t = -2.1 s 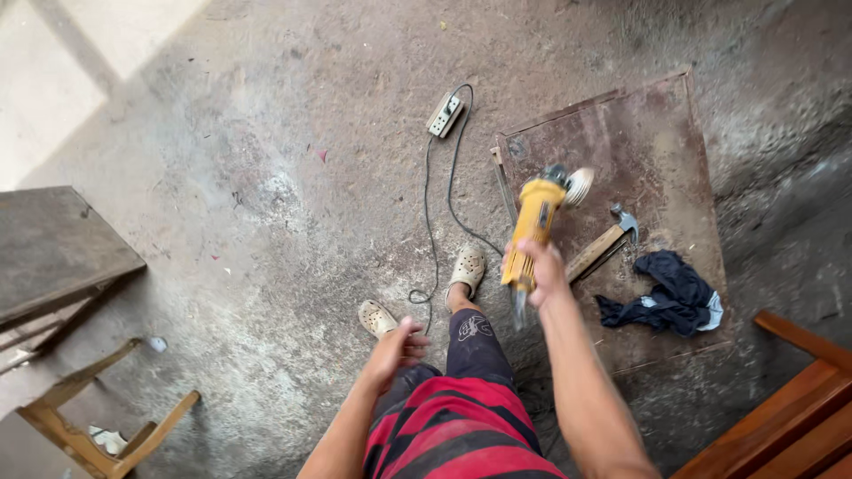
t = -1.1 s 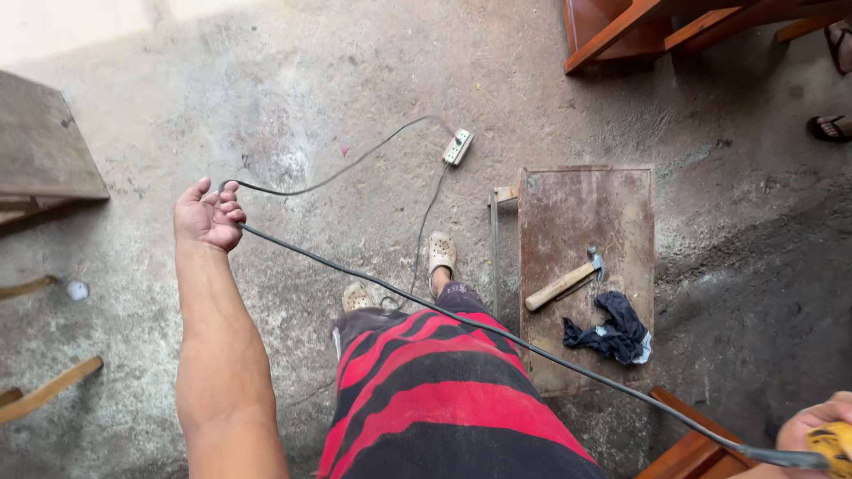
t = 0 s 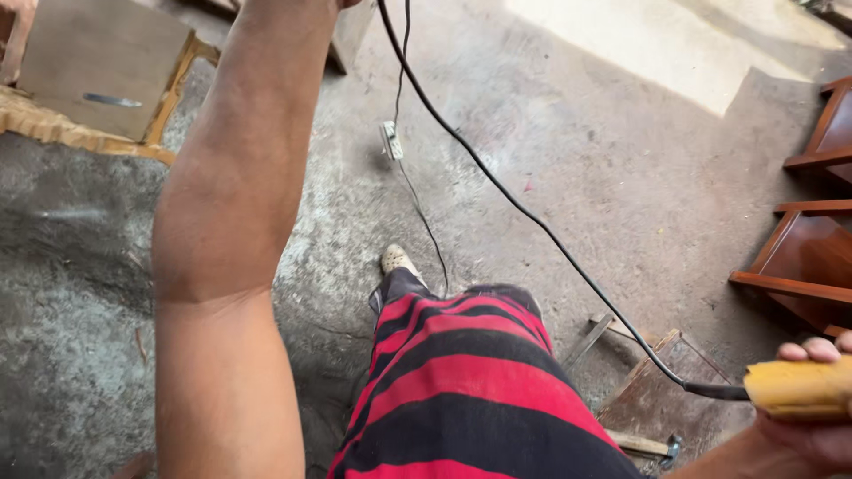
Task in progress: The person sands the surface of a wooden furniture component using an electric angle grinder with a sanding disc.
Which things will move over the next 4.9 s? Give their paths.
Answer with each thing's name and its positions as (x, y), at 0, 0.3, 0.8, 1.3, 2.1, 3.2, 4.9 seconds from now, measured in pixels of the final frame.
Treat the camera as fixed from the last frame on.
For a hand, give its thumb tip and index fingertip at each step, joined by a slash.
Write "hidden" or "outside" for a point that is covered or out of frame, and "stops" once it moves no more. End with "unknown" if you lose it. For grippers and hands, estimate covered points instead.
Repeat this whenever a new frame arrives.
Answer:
yellow angle grinder with sanding disc: (805, 389) (802, 341) (713, 212) (636, 172) outside outside hidden
black power cord: (423, 100) (348, 135) (396, 204) (361, 180) hidden hidden hidden
white power strip: (391, 140) (321, 169) (413, 236) (436, 252) stops
left hand: outside outside/(341, 32) (404, 164)/(398, 142) (53, 194)/(22, 158) (122, 343)/(119, 331) (300, 127)/(304, 130) (493, 180)/(496, 184)
right hand: outside outside/(829, 305) (736, 197)/(739, 163) (639, 131)/(651, 100) (285, 25)/outside outside unknown

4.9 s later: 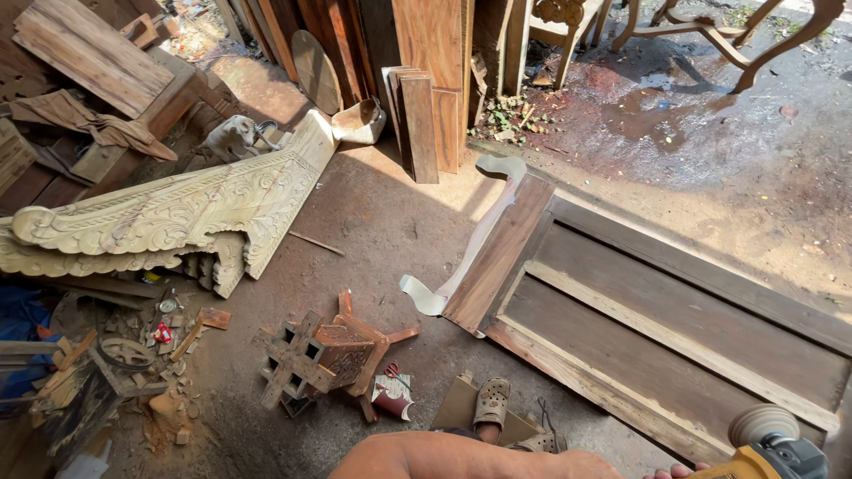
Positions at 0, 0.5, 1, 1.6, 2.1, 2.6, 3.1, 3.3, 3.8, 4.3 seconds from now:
yellow angle grinder with sanding disc: hidden outside outside (652, 475) outside (684, 475) outside outside outside (644, 459)
left hand: outside outside outside/(657, 465) (588, 321)/(597, 289) (583, 321)/(594, 288) (584, 319)/(597, 286) (588, 321)/(600, 288) (588, 320)/(600, 287) (581, 313)/(588, 282) (586, 324)/(593, 290)

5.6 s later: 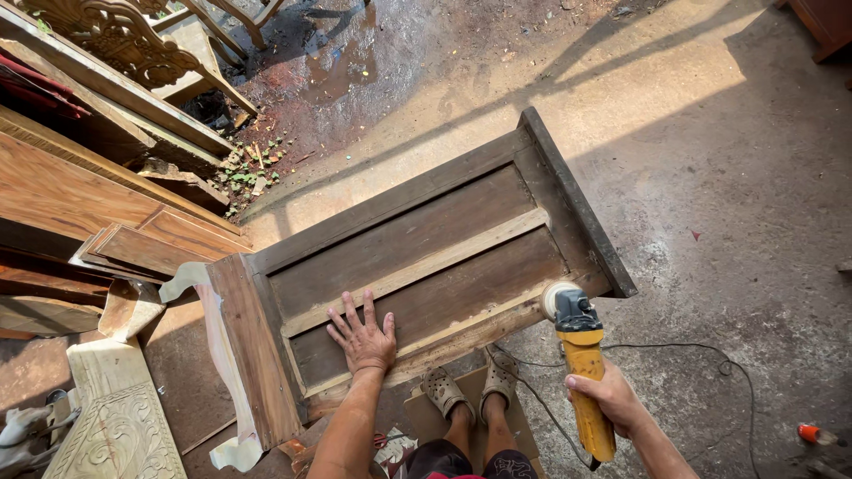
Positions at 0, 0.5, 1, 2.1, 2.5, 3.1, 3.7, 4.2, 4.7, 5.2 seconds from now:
yellow angle grinder with sanding disc: (582, 353) (554, 348) (545, 375) (587, 371) (587, 356) (581, 333) (571, 301) (598, 378) (567, 325) (570, 332)
left hand: (391, 316)/(367, 290) (390, 314)/(363, 291) (418, 299)/(397, 263) (463, 274)/(431, 236) (468, 275)/(436, 238) (466, 280)/(434, 242) (462, 281)/(430, 243) (463, 284)/(434, 246) (564, 338)/(556, 368) (566, 338)/(569, 368)
right hand: (567, 379)/(571, 367) (545, 380)/(546, 371) (538, 403)/(539, 396) (571, 389)/(572, 376) (569, 375)/(571, 367) (563, 354)/(565, 346) (554, 327)/(557, 323) (577, 399)/(580, 391) (554, 357)/(553, 336) (556, 363)/(557, 346)

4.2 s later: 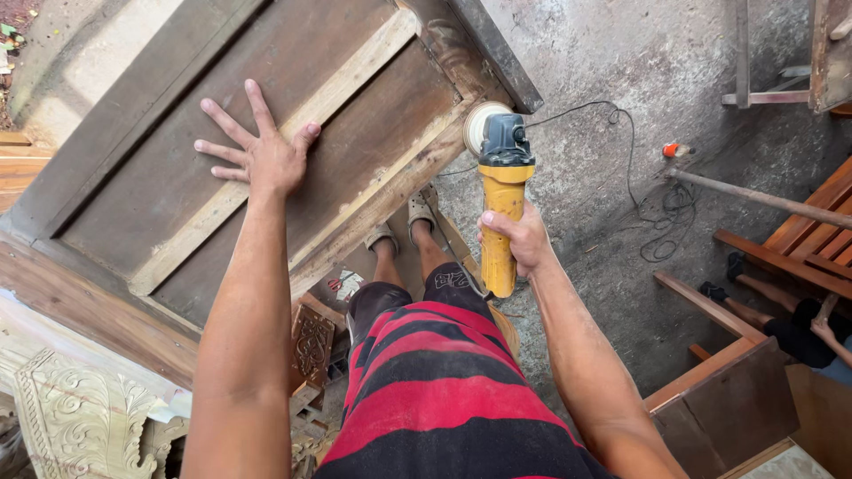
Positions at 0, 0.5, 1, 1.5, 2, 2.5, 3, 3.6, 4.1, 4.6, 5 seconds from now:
yellow angle grinder with sanding disc: (503, 186) (457, 138) (462, 146) (489, 187) (448, 126) (475, 179) (429, 120) (485, 194) (444, 127) (416, 97) (477, 173)
left hand: (320, 132)/(256, 91) (457, 157)/(460, 190) (460, 156)/(473, 185) (490, 197)/(482, 224) (444, 136)/(459, 178) (472, 189)/(466, 214) (424, 130)/(441, 165) (485, 203)/(479, 223) (441, 136)/(455, 175) (415, 115)/(436, 148) (476, 184)/(485, 212)
right hand: (486, 217)/(489, 205) (452, 184)/(445, 160) (456, 190)/(452, 169) (480, 222)/(475, 197) (442, 171)/(439, 152) (463, 213)/(460, 191) (426, 163)/(421, 143) (477, 227)/(473, 209) (439, 170)/(435, 152) (415, 148)/(413, 131) (471, 212)/(467, 192)

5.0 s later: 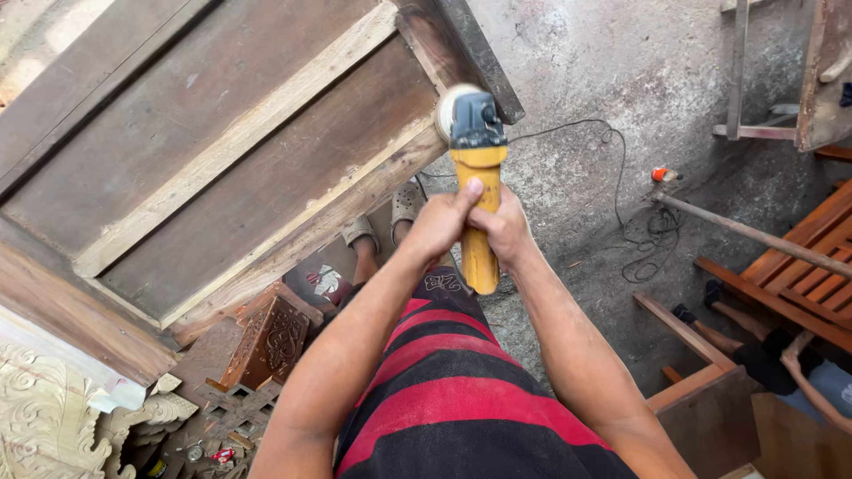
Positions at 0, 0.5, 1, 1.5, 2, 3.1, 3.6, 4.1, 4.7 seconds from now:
yellow angle grinder with sanding disc: (478, 169) (448, 133) (394, 71) (453, 111) (487, 155) (453, 72) (483, 125) (495, 173) (478, 199)
left hand: (476, 180)/(483, 210) (446, 146)/(453, 178) (381, 79)/(399, 116) (445, 117)/(451, 151) (486, 166)/(482, 199) (447, 83)/(449, 130) (478, 136)/(478, 174) (490, 188)/(482, 211) (484, 210)/(479, 222)
right hand: (469, 207)/(466, 188) (443, 173)/(437, 153) (386, 115)/(386, 95) (445, 148)/(443, 122) (477, 192)/(475, 166) (445, 113)/(443, 94) (469, 164)/(468, 143) (478, 209)/(477, 185) (475, 234)/(468, 204)

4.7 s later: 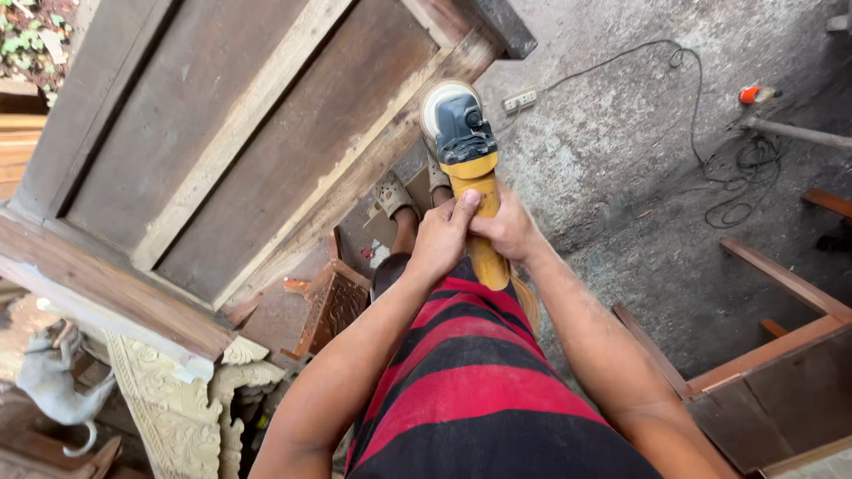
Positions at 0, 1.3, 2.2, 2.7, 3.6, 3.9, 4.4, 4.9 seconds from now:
yellow angle grinder with sanding disc: (471, 176) (512, 144) (381, 257) (477, 168) (430, 205) (487, 144) (438, 188) (463, 165)
left hand: (476, 189)/(478, 200) (503, 164)/(507, 189) (379, 273)/(408, 266) (472, 182)/(484, 218) (300, 215)/(272, 193) (302, 218)/(274, 195) stops
right hand: (468, 215)/(461, 182) (497, 189)/(493, 171) (388, 293)/(397, 261) (471, 209)/(468, 181) (420, 237)/(425, 216) (476, 174)/(481, 165) (435, 212)/(438, 196) (454, 193)/(455, 180)

